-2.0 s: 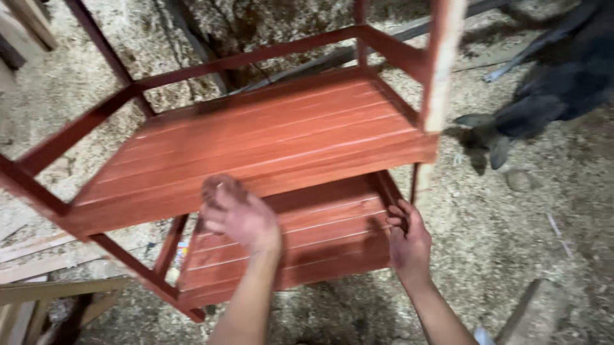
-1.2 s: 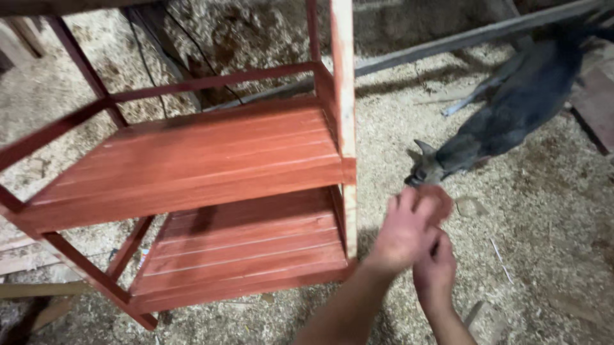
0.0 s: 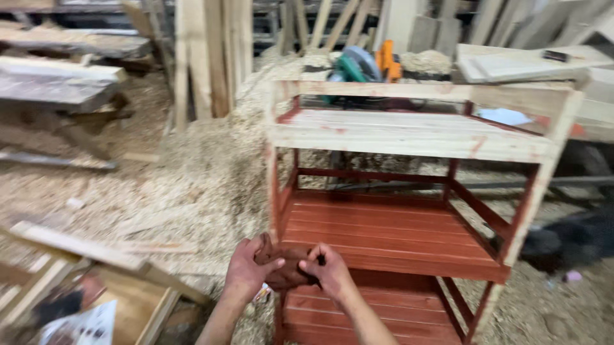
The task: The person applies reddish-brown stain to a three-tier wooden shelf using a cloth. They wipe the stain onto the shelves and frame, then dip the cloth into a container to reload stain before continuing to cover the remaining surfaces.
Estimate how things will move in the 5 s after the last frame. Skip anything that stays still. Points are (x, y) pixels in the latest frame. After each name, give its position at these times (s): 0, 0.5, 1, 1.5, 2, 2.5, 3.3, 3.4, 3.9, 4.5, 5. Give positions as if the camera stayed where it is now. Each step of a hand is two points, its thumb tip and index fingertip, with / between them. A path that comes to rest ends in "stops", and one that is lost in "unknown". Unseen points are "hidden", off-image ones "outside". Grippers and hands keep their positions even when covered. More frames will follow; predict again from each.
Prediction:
reddish-brown stained cloth: (286, 265) (147, 319) outside outside outside outside outside outside outside outside outside
left hand: (281, 263)/(263, 251) (145, 305)/(129, 308) outside outside outside outside outside outside outside outside outside
right hand: (300, 264)/(311, 263) (171, 300)/(187, 294) outside outside outside outside outside outside outside outside outside

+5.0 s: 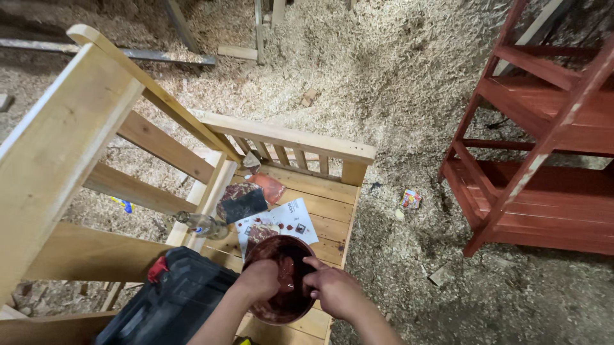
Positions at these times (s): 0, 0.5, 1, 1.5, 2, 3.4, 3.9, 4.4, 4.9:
reddish-brown stained cloth: (285, 275) (283, 266) (283, 272) (275, 272) (289, 260) (294, 276) (296, 270) (297, 269) (291, 267)
left hand: (291, 283)/(277, 282) (294, 274)/(299, 267) (305, 287)/(306, 284) (275, 268)/(290, 263) (301, 265)/(302, 261) (290, 252)/(280, 236) (278, 234)/(296, 237) (271, 235)/(281, 234) (273, 237)/(279, 233)
right hand: (316, 296)/(311, 296) (317, 298)/(311, 296) (317, 296)/(310, 295) (323, 291)/(310, 293) (317, 295)/(309, 293) (303, 258)/(295, 254) (315, 249)/(297, 248) (304, 244)/(290, 257) (299, 238)/(294, 239)

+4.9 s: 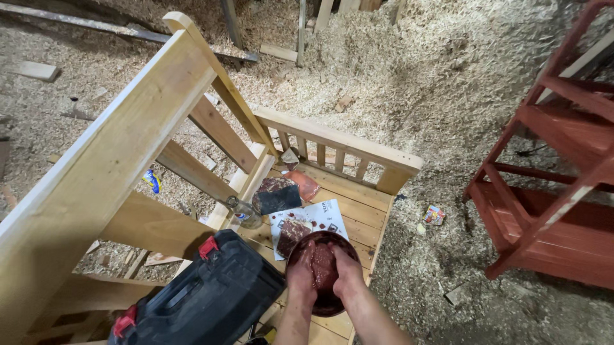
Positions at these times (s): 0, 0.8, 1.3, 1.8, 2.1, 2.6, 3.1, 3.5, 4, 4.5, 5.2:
reddish-brown stained cloth: (324, 267) (321, 280) (323, 279) (325, 277) (324, 268) (325, 271) (319, 278) (314, 284) (332, 272) (337, 289) (319, 278)
left hand: (314, 235)/(317, 232) (328, 250)/(335, 248) (331, 248)/(340, 253) (306, 240)/(322, 238) (286, 255)/(299, 243) (302, 252)/(302, 245) (310, 234)/(329, 239) (337, 255)/(351, 267) (338, 278)/(348, 289) (360, 293)/(357, 296) (336, 263)/(334, 265)
right hand: (332, 240)/(325, 240) (326, 260)/(327, 254) (321, 263)/(323, 249) (332, 251)/(337, 252) (345, 237)/(344, 240) (344, 245)/(351, 252) (331, 259)/(341, 263) (317, 279)/(321, 270) (313, 311)/(313, 298) (305, 322)/(307, 312) (313, 299)/(318, 296)

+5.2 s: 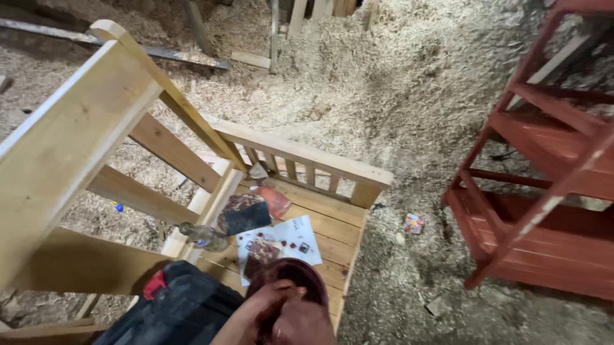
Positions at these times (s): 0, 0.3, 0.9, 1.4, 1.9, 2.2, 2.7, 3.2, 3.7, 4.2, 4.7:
reddish-brown stained cloth: (285, 305) (321, 310) outside outside outside outside outside outside outside outside outside
left hand: (304, 288)/(302, 289) (310, 295)/(313, 274) outside/(555, 342) outside outside outside outside outside outside outside outside
right hand: (279, 328)/(284, 324) (343, 276)/(353, 285) (559, 309)/(558, 327) outside outside outside outside outside outside outside outside

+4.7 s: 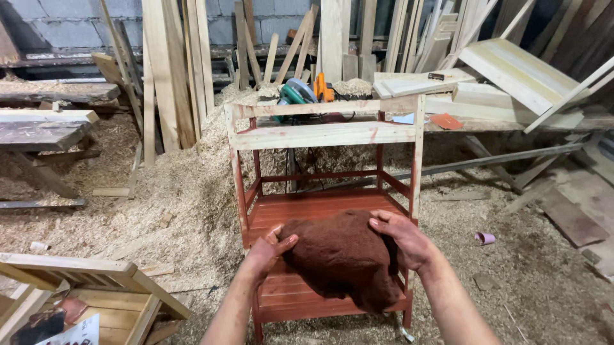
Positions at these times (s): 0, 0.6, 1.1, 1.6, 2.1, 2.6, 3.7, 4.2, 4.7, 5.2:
reddish-brown stained cloth: (343, 259) (346, 276) (319, 250) (332, 241) (329, 244) (333, 250) (341, 267) (355, 256) (361, 246) (360, 243)
left hand: (300, 237)/(297, 227) (295, 216)/(301, 216) (277, 239)/(266, 206) (272, 207)/(281, 203) (295, 248)/(291, 219) (297, 239)/(296, 219) (319, 256)/(342, 233) (354, 274)/(358, 256) (357, 261)/(363, 245) (342, 250)/(335, 228)
right hand: (372, 221)/(361, 220) (403, 236)/(373, 238) (372, 248)/(374, 236) (398, 211)/(388, 207) (373, 224)/(375, 205) (366, 232)/(374, 229) (381, 260)/(348, 240) (359, 253)/(352, 237) (367, 240)/(368, 225) (358, 242)/(365, 215)

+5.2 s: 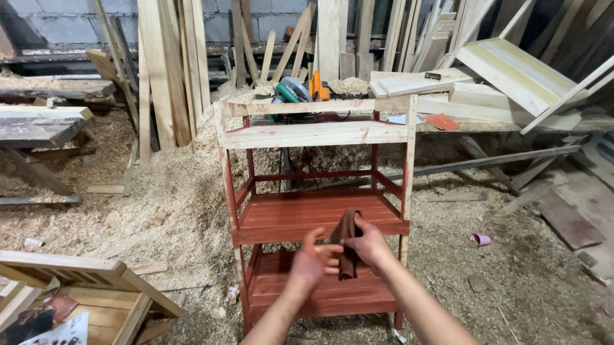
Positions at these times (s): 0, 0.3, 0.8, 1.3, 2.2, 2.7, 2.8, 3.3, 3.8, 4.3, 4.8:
reddish-brown stained cloth: (346, 243) (338, 249) (340, 273) (353, 282) (276, 253) (261, 235) (263, 228) (234, 170) (232, 166) (327, 157) (214, 159)
left hand: (327, 251)/(322, 228) (305, 229)/(327, 237) (310, 247)/(347, 259) (306, 261)/(348, 266) (255, 251)/(267, 241) (252, 233)/(260, 230) (254, 224)/(263, 222) (231, 167)/(221, 163) (250, 164)/(229, 158) (332, 165)/(325, 148) (223, 155)/(205, 155)
right hand: (344, 243)/(353, 215) (343, 253)/(339, 221) (336, 274)/(329, 239) (354, 276)/(348, 249) (289, 260)/(292, 235) (268, 246)/(270, 231) (273, 241)/(276, 228) (336, 163)/(341, 147) (346, 160)/(350, 148) stops

